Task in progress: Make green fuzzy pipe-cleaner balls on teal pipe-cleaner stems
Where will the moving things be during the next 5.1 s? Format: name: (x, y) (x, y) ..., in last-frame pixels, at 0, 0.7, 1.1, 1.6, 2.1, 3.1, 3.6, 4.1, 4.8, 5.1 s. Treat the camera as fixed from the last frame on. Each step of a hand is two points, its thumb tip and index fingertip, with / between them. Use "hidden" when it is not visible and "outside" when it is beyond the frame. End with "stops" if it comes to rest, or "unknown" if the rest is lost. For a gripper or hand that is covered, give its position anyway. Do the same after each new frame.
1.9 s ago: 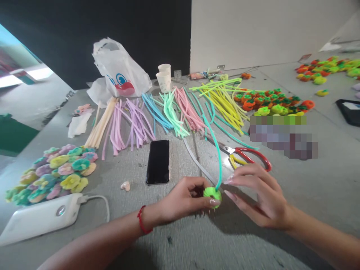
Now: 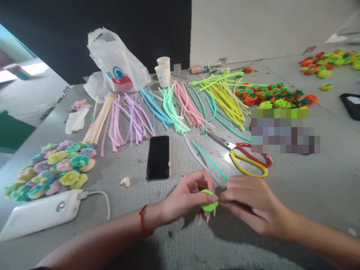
green fuzzy pipe-cleaner ball: (209, 200) (206, 190) (209, 198) (218, 201) (212, 212) (211, 200) (210, 188) (207, 185) (198, 187) (199, 195)
teal pipe cleaner: (214, 164) (226, 162) (220, 167) (218, 169) (210, 176) (216, 169) (234, 156) (227, 153) (265, 160) (266, 160)
left hand: (220, 198)/(213, 192) (221, 193)/(208, 185) (218, 205)/(214, 198) (221, 198)/(219, 185) (224, 220)/(215, 209) (223, 218)/(219, 199) (219, 194)/(216, 183) (219, 200)/(210, 181) (218, 195)/(208, 191) (217, 199)/(207, 196)
right hand: (224, 200)/(222, 208) (224, 189)/(217, 192) (220, 201)/(224, 213) (234, 198)/(225, 206) (232, 210)/(231, 222) (234, 211)/(223, 210) (233, 197)/(221, 191) (230, 190)/(221, 186) (233, 187)/(221, 184) (232, 187)/(224, 184)

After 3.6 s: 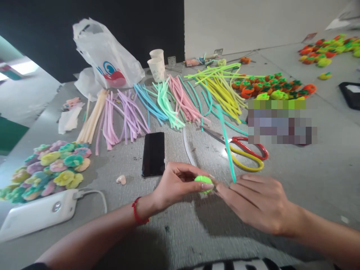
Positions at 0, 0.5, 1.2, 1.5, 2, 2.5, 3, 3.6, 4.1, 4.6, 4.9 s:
green fuzzy pipe-cleaner ball: (204, 183) (201, 180) (193, 183) (194, 191) (186, 177) (178, 171) (193, 185) (199, 191) (203, 186) (203, 189) (206, 193)
teal pipe cleaner: (228, 150) (221, 147) (259, 153) (259, 153) (241, 151) (255, 138) (221, 158) (223, 170) (220, 168) (224, 170) (228, 166)
left hand: (213, 189)/(210, 179) (213, 195)/(204, 177) (212, 190)/(203, 186) (211, 194)/(202, 192) (200, 176)/(193, 176) (194, 168)/(190, 164) (212, 195)/(212, 182) (217, 209)/(214, 193) (217, 206)/(218, 180) (214, 201)/(217, 195) (214, 201)/(220, 190)
right hand: (227, 191)/(215, 186) (224, 185)/(215, 181) (227, 182)/(216, 179) (226, 181)/(219, 179) (298, 134)/(285, 126) (269, 159)/(261, 150) (225, 180)/(220, 181) (222, 191)/(212, 186) (221, 188)/(220, 189) (223, 191)/(222, 194) (218, 196)/(221, 200)

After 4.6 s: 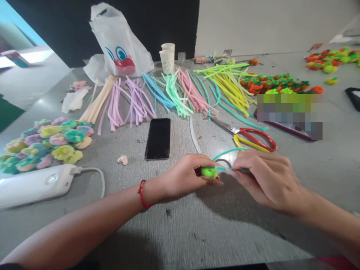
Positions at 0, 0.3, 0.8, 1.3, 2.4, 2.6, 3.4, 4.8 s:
green fuzzy pipe-cleaner ball: (209, 173) (212, 177) (214, 179) (214, 177) (203, 153) (212, 165) (194, 134) (186, 128)
teal pipe cleaner: (235, 151) (239, 148) (239, 148) (250, 142) (202, 123) (214, 132) (199, 122) (192, 129)
left hand: (222, 184)/(225, 179) (222, 184)/(228, 174) (221, 184)/(224, 176) (224, 183)/(228, 172) (223, 171)/(221, 154) (233, 187)/(227, 164) (214, 153)/(205, 110) (221, 158)/(207, 93)
right hand: (235, 168)/(232, 173) (228, 176)/(229, 183) (231, 183)/(220, 182) (259, 149)/(253, 137) (235, 171)/(236, 161) (222, 182)/(213, 175) (221, 185)/(220, 195) (232, 153)/(239, 163)

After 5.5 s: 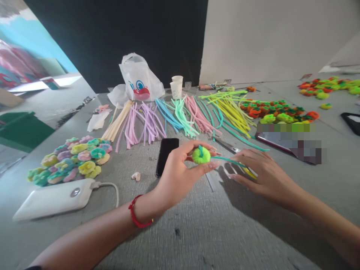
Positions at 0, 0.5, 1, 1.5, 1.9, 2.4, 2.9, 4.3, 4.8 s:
green fuzzy pipe-cleaner ball: (201, 155) (221, 187) (222, 182) (215, 173) (211, 164) (207, 155) (206, 163) (213, 162) (212, 163)
teal pipe cleaner: (228, 160) (231, 161) (226, 157) (225, 155) (216, 128) (194, 120) (206, 126) (219, 137) (232, 146)
red and yellow scissors: (239, 153) (239, 153) (239, 153) (248, 157) (262, 148) (280, 159) (243, 171) (250, 154) (252, 155)
left hand: (220, 164)/(216, 152) (230, 198)/(230, 182) (227, 191)/(223, 180) (219, 177)/(216, 174) (213, 168)/(211, 162) (210, 160)/(211, 156) (211, 168)/(210, 163) (219, 168)/(215, 162) (217, 162)/(218, 155)
right hand: (231, 175)/(231, 167) (233, 189)/(235, 179) (225, 183)/(223, 181) (250, 162)/(255, 157) (248, 152)/(259, 159) (249, 187)/(245, 171) (236, 183)/(244, 173) (250, 162)/(256, 159) (250, 164)/(245, 152)

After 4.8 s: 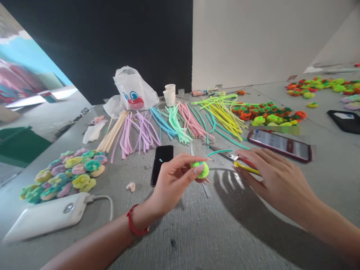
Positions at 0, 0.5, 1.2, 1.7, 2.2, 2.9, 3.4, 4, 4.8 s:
green fuzzy pipe-cleaner ball: (200, 170) (205, 184) (209, 185) (214, 201) (216, 193) (211, 184) (205, 177) (205, 182) (203, 199)
teal pipe cleaner: (218, 152) (218, 154) (255, 159) (275, 176) (275, 172) (275, 164) (281, 162) (269, 159) (225, 154)
left hand: (204, 169)/(206, 162) (205, 182)/(208, 178) (214, 187)/(209, 164) (221, 217)/(219, 201) (222, 215)/(224, 186) (211, 190)/(216, 177) (209, 182)/(209, 172) (213, 182)/(209, 182) (225, 206)/(216, 188)
right hand: (240, 168)/(235, 156) (226, 180)/(222, 165) (232, 176)/(218, 168) (241, 168)/(236, 181) (240, 163)/(231, 170) (245, 151)/(237, 155) (251, 150)/(242, 152) (246, 153)/(239, 148) (231, 169)/(234, 187)

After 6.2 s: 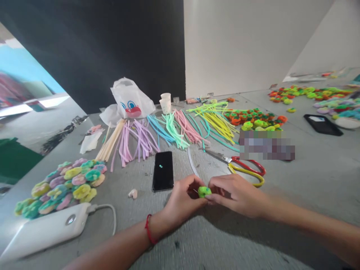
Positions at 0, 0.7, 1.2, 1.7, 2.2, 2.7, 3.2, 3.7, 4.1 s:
green fuzzy pipe-cleaner ball: (204, 192) (211, 196) (213, 211) (212, 206) (209, 197) (210, 203) (210, 200) (210, 199) (208, 197)
left hand: (215, 205)/(205, 195) (214, 203)/(209, 196) (211, 216)/(208, 215) (215, 210)/(208, 210) (214, 206)/(208, 202) (217, 204)/(207, 205) (216, 203)/(208, 202) (213, 200)/(208, 202) (212, 196)/(208, 198)
right hand: (208, 200)/(215, 202) (215, 199)/(224, 204) (214, 210)/(225, 211) (214, 204)/(226, 208) (211, 195)/(213, 202) (213, 200)/(216, 209) (214, 198)/(216, 206) (214, 198)/(216, 206) (213, 198)/(214, 200)

